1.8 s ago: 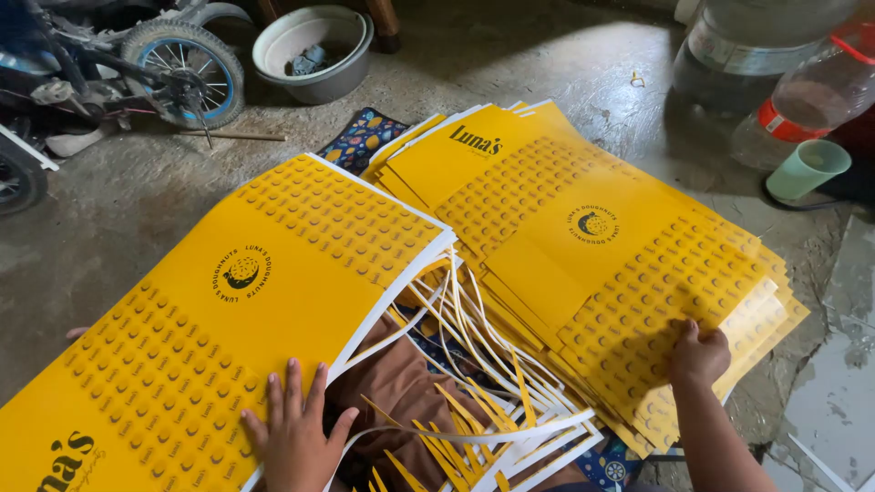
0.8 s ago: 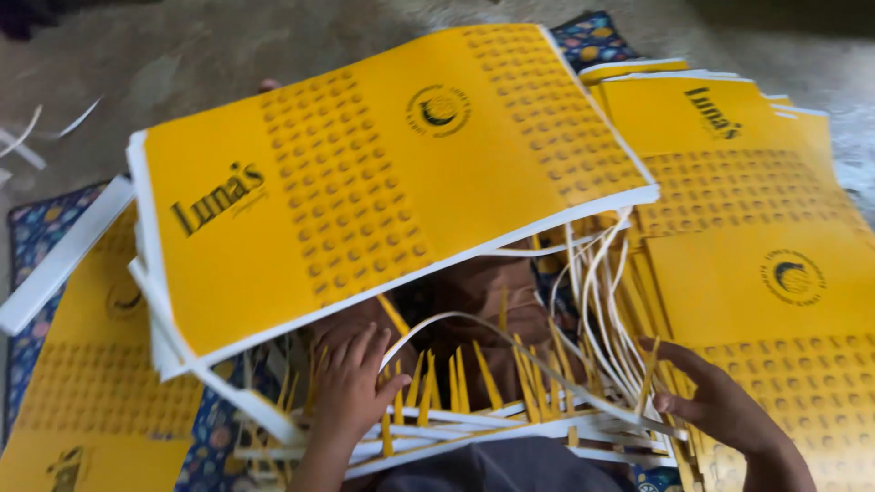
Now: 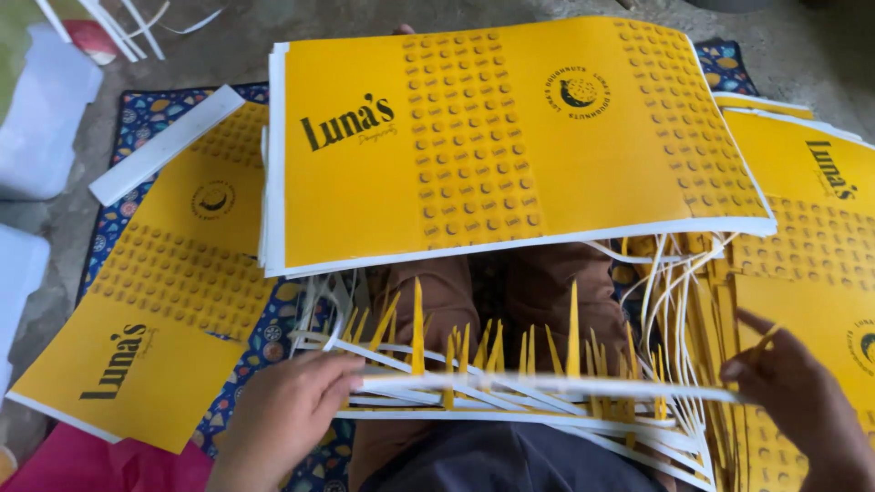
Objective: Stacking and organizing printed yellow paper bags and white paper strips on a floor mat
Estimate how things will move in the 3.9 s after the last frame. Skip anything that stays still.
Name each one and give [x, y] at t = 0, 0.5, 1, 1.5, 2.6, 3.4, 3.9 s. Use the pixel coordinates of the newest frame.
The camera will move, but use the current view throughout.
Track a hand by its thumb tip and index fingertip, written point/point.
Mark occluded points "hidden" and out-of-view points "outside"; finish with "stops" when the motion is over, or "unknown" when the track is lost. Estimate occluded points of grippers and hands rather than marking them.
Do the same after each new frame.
yellow printed paper bag sheet: [520, 137] [520, 137] [520, 137] [508, 131] [586, 175] [600, 157] [597, 156]
long white paper strip: [540, 384] [531, 416] hidden hidden hidden hidden hidden
left hand: [357, 380]/[363, 363] [388, 360]/[389, 331] [321, 275]/[331, 241] [322, 237]/[321, 219] [382, 327]/[377, 316] [310, 188]/[323, 194] [335, 193]/[343, 202]
right hand: [732, 372]/[738, 315] [675, 355]/[740, 295] [549, 257]/[522, 225] [533, 237]/[531, 197] [457, 186]/[451, 151] [443, 177]/[440, 146] [437, 176]/[435, 145]

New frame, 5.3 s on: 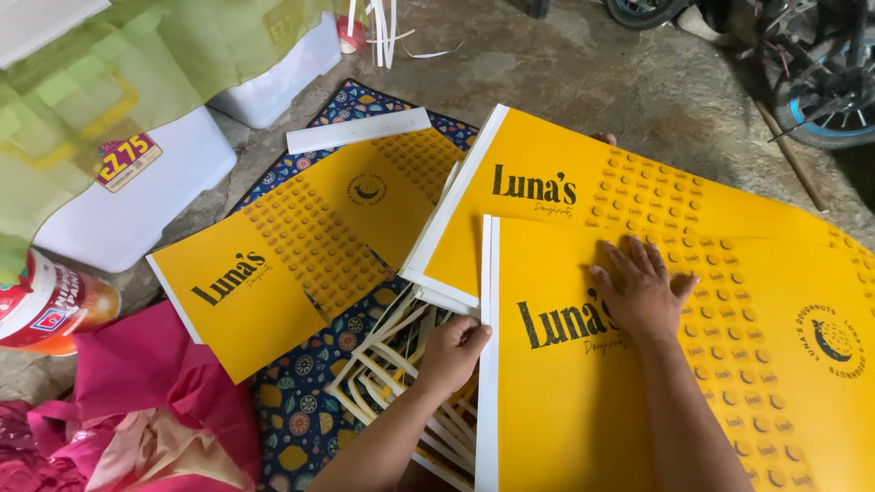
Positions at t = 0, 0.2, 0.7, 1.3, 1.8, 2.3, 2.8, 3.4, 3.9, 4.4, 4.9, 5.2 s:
yellow printed paper bag sheet: [759, 348] [771, 356] [767, 361] [759, 369] [769, 387] [761, 392] [761, 386] [742, 392] [734, 390] [660, 382] [611, 351] [614, 355]
long white paper strip: [485, 355] [468, 343] [475, 352] [468, 405] [467, 425] [625, 490] [618, 491] outside outside outside outside outside
left hand: [488, 329]/[483, 345] [457, 320]/[463, 331] [478, 361]/[482, 377] [478, 433]/[458, 377] [468, 397]/[442, 337] [635, 345]/[626, 287] [640, 337]/[623, 282] [616, 329]/[607, 274] [608, 327]/[603, 274] [569, 289]/[542, 274] [685, 363]/[672, 302] [690, 365]/[675, 301]
right hand: [595, 267]/[604, 245] [601, 264]/[613, 242] [602, 258]/[614, 241] [604, 253]/[620, 238] [663, 262]/[661, 250] outside/[613, 488] outside outside outside outside outside outside

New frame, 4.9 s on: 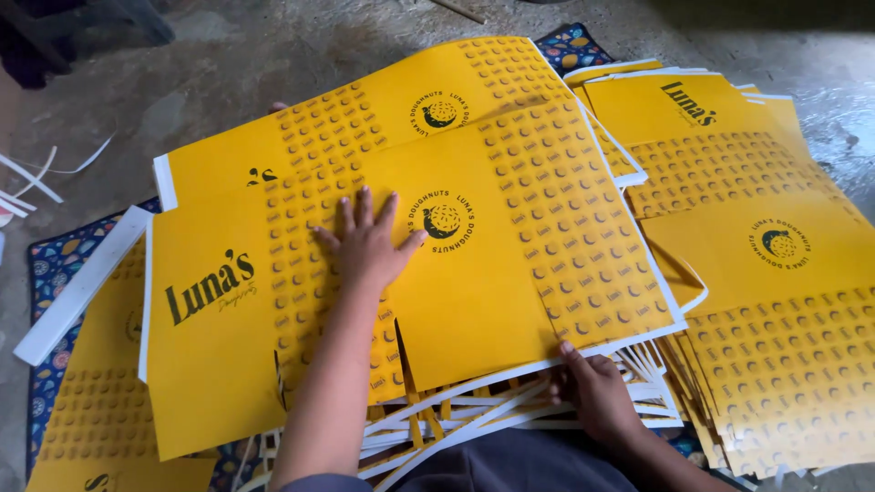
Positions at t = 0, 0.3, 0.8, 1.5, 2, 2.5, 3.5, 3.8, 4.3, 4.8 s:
yellow printed paper bag sheet: [383, 267] [385, 268] [378, 274] [379, 272] [367, 272] [366, 266] [367, 260] [368, 255] [364, 258] [387, 234]
long white paper strip: [547, 365] [555, 374] [587, 401] [610, 411] [639, 396] [634, 375] [634, 357] [635, 361] [630, 359] hidden
left hand: [424, 228]/[391, 192] [425, 228]/[391, 191] [405, 245]/[383, 201] [407, 247]/[385, 206] [408, 248]/[385, 207] [404, 250]/[383, 208] [402, 247]/[381, 205] [401, 248]/[381, 204] [396, 254]/[382, 206] [395, 253]/[380, 207]
right hand: [564, 344]/[557, 366] [581, 363]/[578, 391] [633, 379]/[643, 410] [606, 345]/[617, 367] [603, 285]/[597, 308] [586, 258]/[595, 271] [592, 179]/[590, 195] [627, 194]/[634, 207] [614, 193]/[624, 215] [589, 296]/[587, 270]

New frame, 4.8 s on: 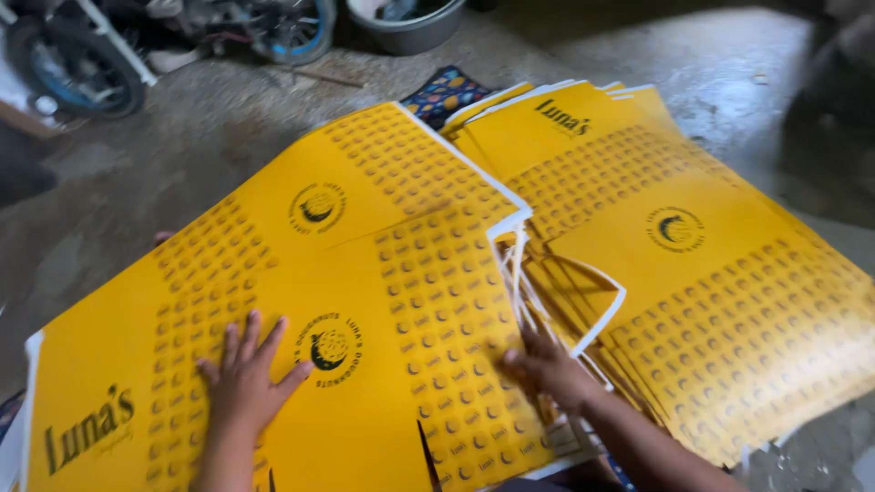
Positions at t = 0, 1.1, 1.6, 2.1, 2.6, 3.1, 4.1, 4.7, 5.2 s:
yellow printed paper bag sheet: [273, 369] [758, 231] [487, 269] stops
yellow printed paper bag sheet: [267, 232] [267, 232] [267, 232] [267, 232] [267, 232] [263, 272] [251, 279] [206, 299] [307, 304]
left hand: [308, 364]/[283, 319] [392, 338]/[371, 291] [366, 368]/[334, 320] [272, 433]/[227, 407] [214, 478]/[219, 432] [210, 456]/[209, 434] [199, 447]/[203, 437] [113, 476]/[116, 486] outside
right hand: [505, 355]/[504, 321] [757, 383]/[832, 399] [660, 361]/[687, 333] [553, 297]/[553, 267] [391, 326]/[348, 318] [390, 317]/[359, 304] [357, 322]/[347, 317] [335, 276]/[334, 279] [453, 309]/[443, 290]

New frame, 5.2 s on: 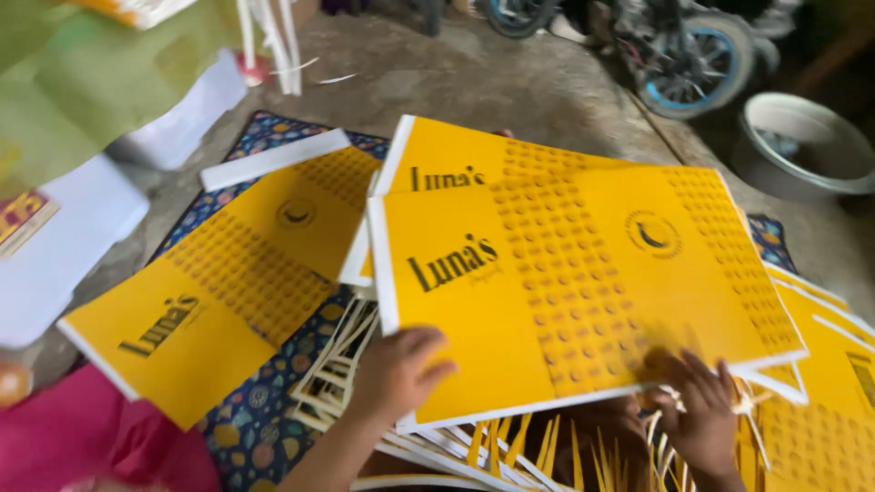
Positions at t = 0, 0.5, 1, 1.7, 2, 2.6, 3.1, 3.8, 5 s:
yellow printed paper bag sheet: [602, 280] [596, 280] [618, 276] [618, 277] [620, 277] [637, 294] [639, 284] [645, 290] [650, 292]
long white paper strip: hidden hidden hidden [425, 337] [426, 342] [414, 351] [427, 383] [422, 378] [529, 421]
left hand: [456, 363]/[446, 339] [403, 338]/[406, 345] [401, 246]/[403, 249] [379, 246]/[374, 244] [401, 304]/[390, 308] [386, 326]/[384, 330] [422, 345]/[422, 359] [430, 370]/[408, 351] [525, 260]/[504, 220]
right hand: [659, 392]/[663, 372] [517, 301]/[513, 266] [492, 282]/[486, 253] [485, 276]/[487, 245] [483, 274]/[487, 244] [487, 263]/[492, 236] [494, 246]/[500, 224] [497, 241]/[505, 221] [509, 419]/[480, 444]

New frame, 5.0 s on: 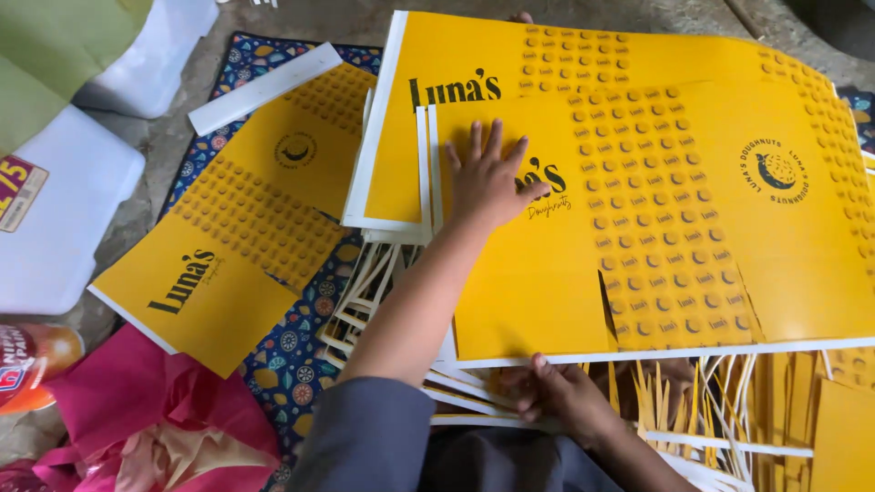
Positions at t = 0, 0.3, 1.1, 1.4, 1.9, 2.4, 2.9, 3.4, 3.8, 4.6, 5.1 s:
yellow printed paper bag sheet: [711, 212] [704, 213] [709, 214] [706, 226] [692, 264] [687, 270] [644, 275] [606, 257] [601, 254] [567, 238] [581, 233]
long white paper strip: [561, 358] [565, 366] [610, 364] [628, 360] [640, 400] [665, 419] [701, 471] [687, 472] [678, 481] outside outside
left hand: [551, 183]/[525, 135] [547, 180]/[525, 134] [554, 183]/[527, 134] [551, 189]/[528, 138] [541, 195]/[530, 143] [538, 197]/[529, 143] [496, 182]/[496, 153] [697, 252]/[689, 191] [689, 250]/[683, 189] [635, 239]/[649, 182] [651, 241]/[654, 183]
right hand: [538, 358]/[509, 382] [532, 360]/[515, 378] [622, 358]/[604, 370] [667, 369]/[616, 366] [649, 385]/[625, 390] [711, 404]/[686, 411] [785, 471]/[753, 468] [728, 466]/[695, 470] [726, 490]/[686, 463] outside [765, 457]/[743, 454]

